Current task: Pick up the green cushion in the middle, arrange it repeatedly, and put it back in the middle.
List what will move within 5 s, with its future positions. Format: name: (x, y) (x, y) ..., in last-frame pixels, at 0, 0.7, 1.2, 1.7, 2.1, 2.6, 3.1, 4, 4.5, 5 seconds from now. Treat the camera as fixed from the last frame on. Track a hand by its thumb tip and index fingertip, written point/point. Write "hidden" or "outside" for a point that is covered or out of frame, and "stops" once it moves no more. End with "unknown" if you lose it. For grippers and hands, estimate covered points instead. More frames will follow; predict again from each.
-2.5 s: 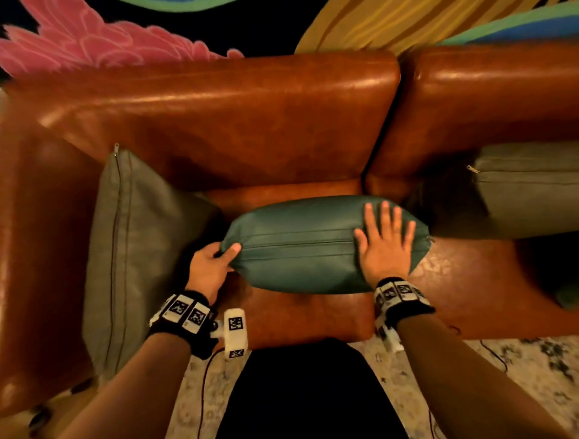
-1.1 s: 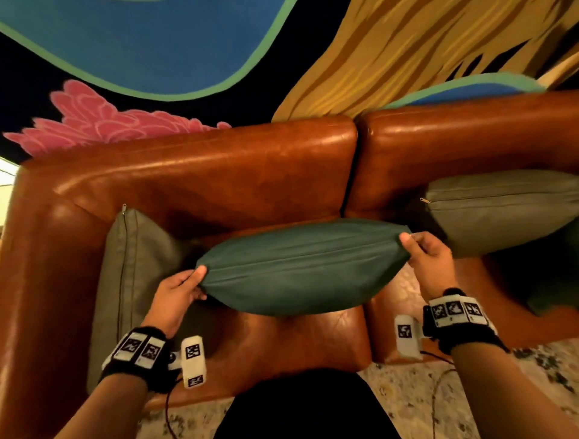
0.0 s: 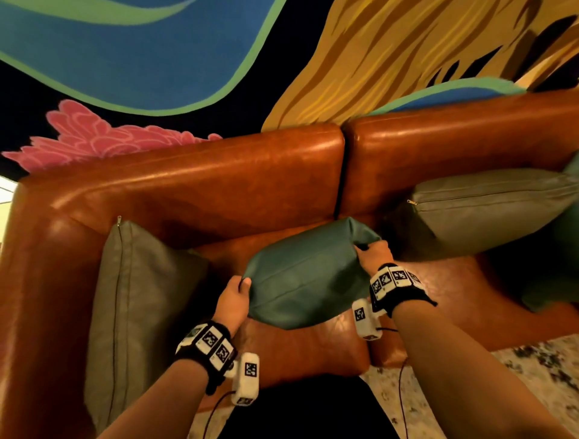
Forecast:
teal green zippered cushion: (309, 274) (281, 272) (305, 273) (332, 266) (322, 263) (307, 267) (302, 267) (307, 277) (314, 267) (253, 254)
left hand: (249, 280)/(249, 289) (194, 245)/(197, 269) (238, 260)/(236, 271) (250, 248)/(250, 260) (247, 242)/(247, 255) (243, 236)/(243, 255) (195, 229)/(202, 248) (275, 265)/(276, 258) (221, 217)/(218, 238) (341, 255)/(333, 247)
right hand: (350, 246)/(369, 249) (345, 262)/(359, 262) (381, 238)/(387, 236) (292, 253)/(289, 235) (356, 235)/(364, 221) (371, 224)/(379, 248) (400, 225)/(398, 245) (380, 288)/(378, 285) (417, 248)/(407, 273) (313, 292)/(335, 248)

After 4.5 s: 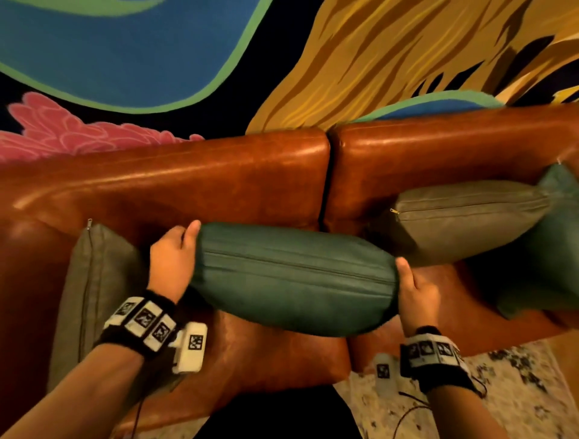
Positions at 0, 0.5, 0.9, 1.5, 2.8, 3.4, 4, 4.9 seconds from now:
teal green zippered cushion: (295, 278) (232, 264) (280, 272) (271, 269) (279, 268) (278, 254) (310, 275) (288, 281)
left hand: (199, 224)/(195, 246) (322, 266)/(314, 258) (216, 259)/(210, 261) (202, 260)/(186, 249) (205, 255)/(202, 267) (192, 226)/(196, 246) (174, 261)/(186, 283) (204, 278)/(206, 290)
right hand: (398, 259)/(388, 283) (293, 304)/(317, 258) (355, 269)/(354, 269) (347, 264)/(344, 264) (302, 247)/(311, 233) (359, 228)/(357, 250) (212, 271)/(226, 281) (367, 264)/(369, 268)

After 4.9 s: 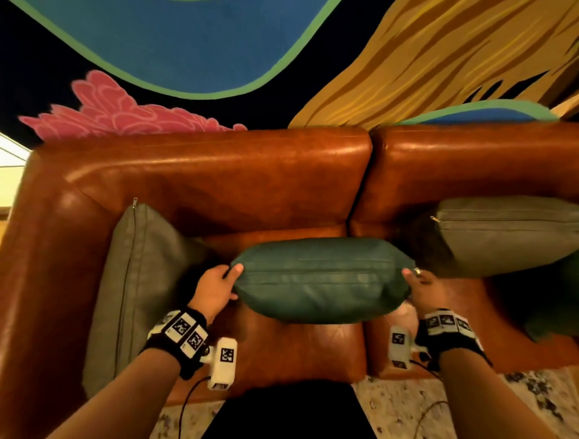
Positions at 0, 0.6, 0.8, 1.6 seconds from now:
teal green zippered cushion: (322, 279) (264, 234) (263, 240) (262, 241)
left hand: (241, 267)/(241, 279) (174, 221)/(171, 236) (181, 231)/(180, 239) (178, 237)/(173, 234)
right hand: (403, 270)/(404, 275) (346, 211)/(349, 214) (345, 225)/(346, 226) (353, 221)/(357, 222)

